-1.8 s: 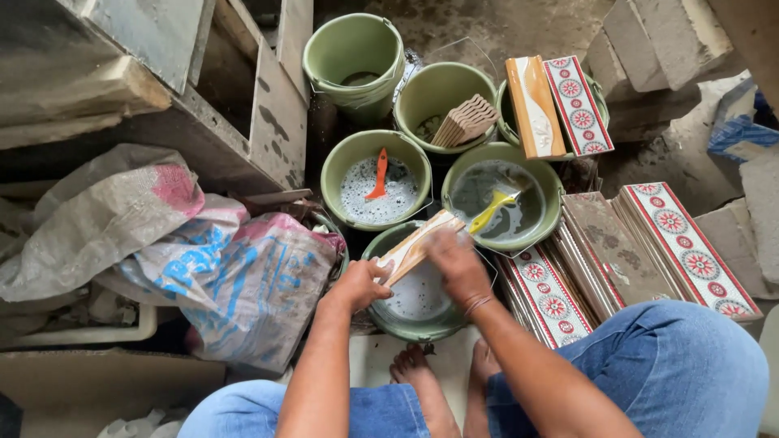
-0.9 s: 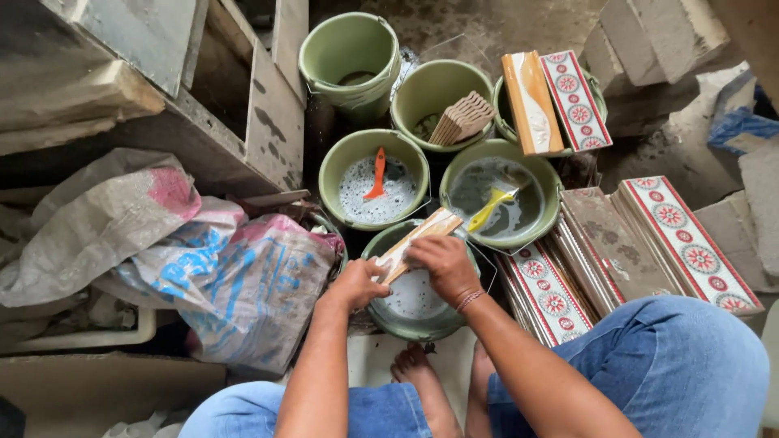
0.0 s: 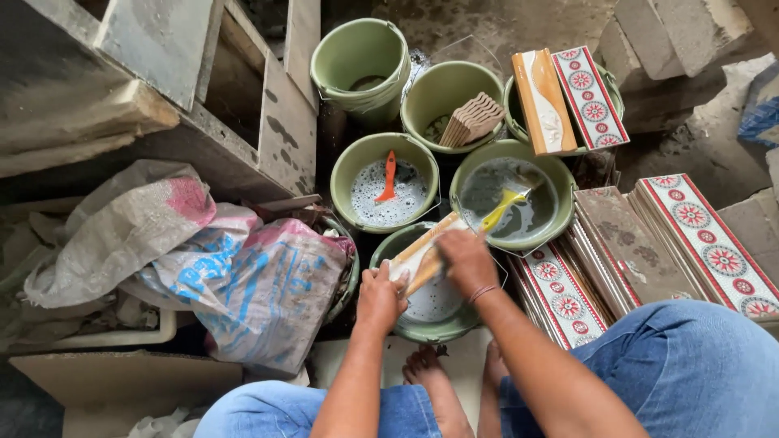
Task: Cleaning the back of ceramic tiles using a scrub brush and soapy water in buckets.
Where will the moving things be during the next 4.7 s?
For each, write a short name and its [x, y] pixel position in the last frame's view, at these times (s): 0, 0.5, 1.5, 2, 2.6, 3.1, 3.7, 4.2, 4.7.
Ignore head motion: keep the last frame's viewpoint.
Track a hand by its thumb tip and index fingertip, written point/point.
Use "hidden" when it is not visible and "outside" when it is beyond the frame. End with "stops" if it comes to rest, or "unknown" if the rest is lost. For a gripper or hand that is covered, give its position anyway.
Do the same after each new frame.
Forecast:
orange and white ceramic border tile: [424, 254] [424, 255] [422, 260] [415, 262] [420, 240] [418, 248] [408, 235] [393, 232] [373, 227]
gray scrubbing cloth: hidden hidden hidden [452, 223] [422, 208] [434, 203] [448, 198] [417, 201] [408, 210]
left hand: [403, 302]/[408, 279] [404, 308]/[405, 284] [413, 309]/[408, 278] [432, 267]/[413, 246] [421, 253]/[409, 229] [423, 251]/[424, 254] [414, 242]/[409, 241] [412, 240]/[401, 230] [396, 232]/[374, 218]
right hand: [450, 258]/[434, 238] [421, 265]/[403, 254] [449, 240]/[436, 218] [454, 239]/[443, 220] [436, 220]/[415, 197] [428, 235]/[406, 224] [453, 200]/[445, 184] [423, 213]/[414, 190] [408, 228]/[403, 196]

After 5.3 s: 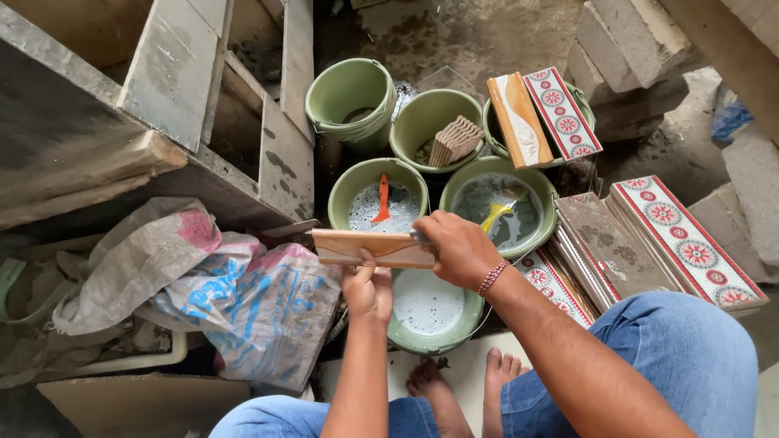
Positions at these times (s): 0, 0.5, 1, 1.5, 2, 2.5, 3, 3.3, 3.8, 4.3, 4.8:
orange and white ceramic border tile: [372, 248] [385, 264] [393, 253] [396, 246] [390, 247] [382, 245] [362, 243] [357, 242] [372, 240] [401, 257] [411, 268]
gray scrubbing cloth: [421, 237] [413, 231] [404, 224] [431, 204] [399, 226] [402, 222] [402, 248] [387, 236] [416, 271] [434, 293] [410, 284]
left hand: [365, 245]/[349, 234] [391, 263]/[396, 259] [391, 260]/[384, 258] [387, 257]/[379, 253] [385, 256]/[378, 253] [377, 253]/[373, 260] [369, 252]/[362, 257] [374, 250]/[361, 253] [268, 256]/[326, 226] [375, 287]/[363, 279] [382, 309]/[366, 313]
right hand: [427, 247]/[420, 232] [419, 249]/[407, 246] [411, 231]/[396, 210] [433, 202]/[420, 183] [412, 226]/[391, 215] [397, 231]/[396, 204] [403, 255]/[396, 234] [385, 253]/[381, 222] [429, 235]/[410, 235] [438, 305]/[431, 288] [430, 325]/[429, 315]

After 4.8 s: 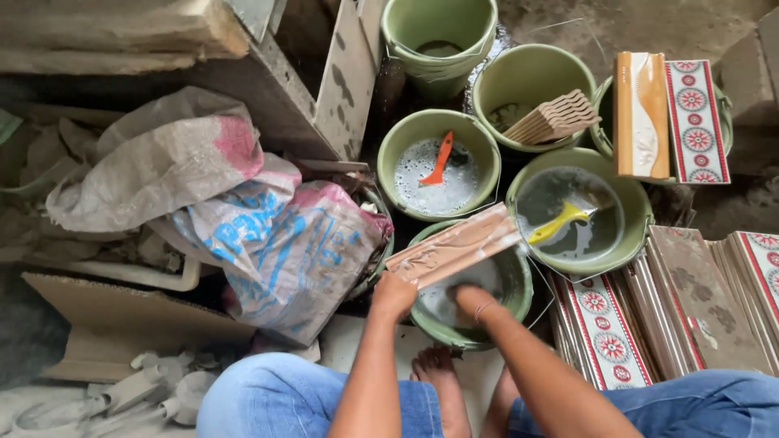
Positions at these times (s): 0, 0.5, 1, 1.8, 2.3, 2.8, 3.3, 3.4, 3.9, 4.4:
gray scrubbing cloth: [454, 269] [431, 252] [461, 236] [474, 230] [482, 224] [461, 235] [437, 264] [448, 254] [464, 249] [472, 248]
left hand: [410, 282]/[389, 278] [415, 279]/[409, 261] [435, 293]/[417, 272] [433, 291]/[417, 272] stops
right hand: [454, 311]/[454, 299] [440, 255]/[439, 230] [463, 242]/[469, 228] [479, 237]/[481, 224] [484, 234]/[491, 223] [462, 252]/[466, 247] [441, 272]/[441, 260] [456, 263]/[458, 257] [468, 261]/[473, 249] [476, 259]/[481, 248]

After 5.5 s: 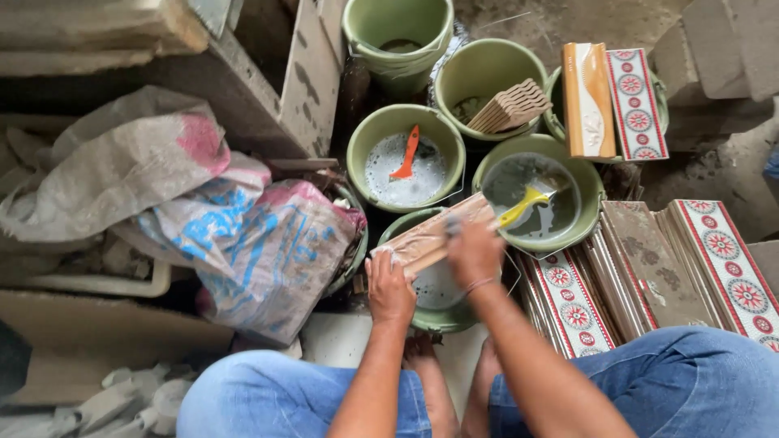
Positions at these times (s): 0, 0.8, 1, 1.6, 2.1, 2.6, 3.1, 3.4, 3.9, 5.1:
orange and white ceramic border tile: [433, 237] [434, 244] [446, 235] [428, 219] [422, 253] [427, 243] stops
gray scrubbing cloth: [454, 226] [481, 196] [507, 178] [521, 156] [465, 209] [462, 213] [462, 207] [434, 232] [465, 227] [437, 290]
left hand: [413, 280]/[398, 264] [415, 282]/[400, 269] [437, 260]/[415, 246] [433, 217]/[420, 216] [426, 246]/[429, 257] [425, 271]/[418, 255] [423, 277]/[415, 260] [421, 277]/[415, 259] [422, 278]/[415, 261] [387, 277]/[373, 281]
right hand: [456, 239]/[460, 235] [482, 203]/[491, 196] [508, 176]/[516, 177] [525, 148]/[532, 147] [471, 218]/[476, 202] [466, 225]/[472, 202] [467, 218]/[472, 206] [439, 234]/[442, 227] [469, 237]/[473, 225] [459, 264]/[457, 259]

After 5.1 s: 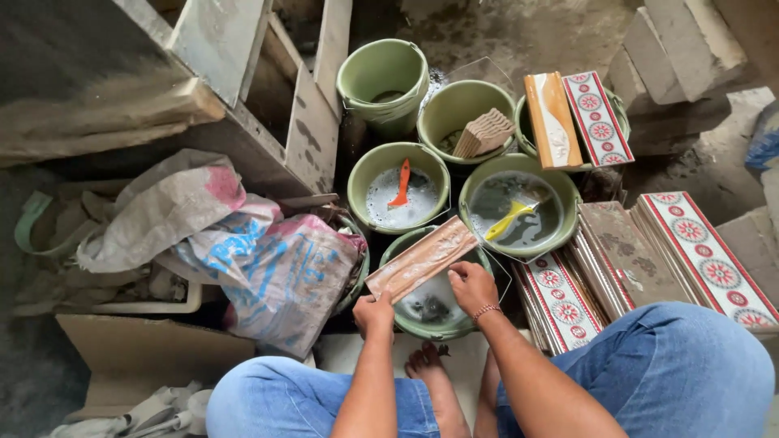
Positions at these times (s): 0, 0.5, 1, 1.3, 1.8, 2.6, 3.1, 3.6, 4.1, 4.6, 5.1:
orange and white ceramic border tile: [421, 259] [393, 251] [418, 242] [457, 180] [478, 190] [481, 189] [487, 190] [487, 194] stops
left hand: [388, 293]/[377, 298] [366, 264]/[353, 263] [388, 240]/[378, 237] [430, 179]/[420, 171] [472, 186]/[470, 185] [479, 164]/[479, 175] [481, 166]/[479, 174] [482, 188]/[477, 186] [469, 184]/[460, 163] [476, 171]/[471, 178] [482, 168]/[477, 177]
right hand: [450, 273]/[450, 270] [456, 264]/[455, 263] [461, 225]/[458, 228] [513, 177]/[517, 179] [528, 186]/[525, 202] [502, 184]/[500, 199] [524, 188]/[519, 203] [527, 187]/[534, 202] [513, 182]/[509, 195] [501, 171]/[488, 187] [496, 161]/[481, 174]

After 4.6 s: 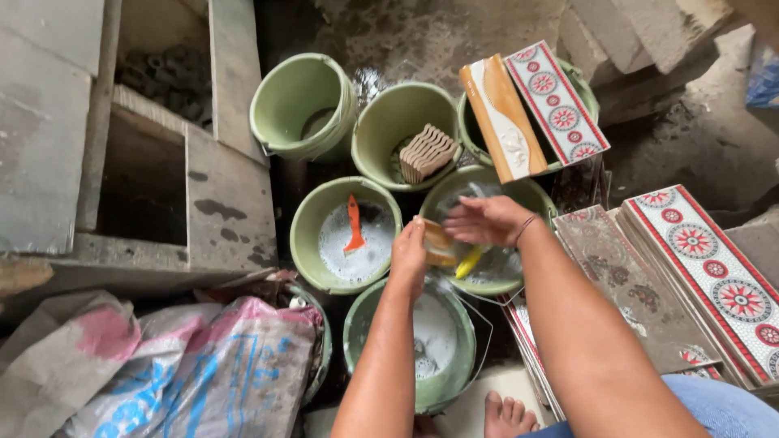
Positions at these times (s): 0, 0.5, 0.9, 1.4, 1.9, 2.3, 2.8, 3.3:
orange and white ceramic border tile: [437, 242] [439, 242] [439, 244] [404, 219] [374, 226] [385, 212] [427, 156] [520, 99]
left hand: [422, 215]/[423, 216] [427, 213]/[428, 216] [433, 233]/[432, 223] [374, 202]/[375, 192] [301, 207]/[308, 213] [315, 207]/[309, 192] [376, 199]/[352, 181] [482, 246]/[463, 205]
right hand: [457, 197]/[449, 212] [446, 193]/[433, 208] [452, 207]/[443, 224] [438, 260]/[430, 192] [433, 261]/[429, 202] [440, 257]/[448, 190] [440, 228]/[488, 185] [506, 162]/[557, 150]

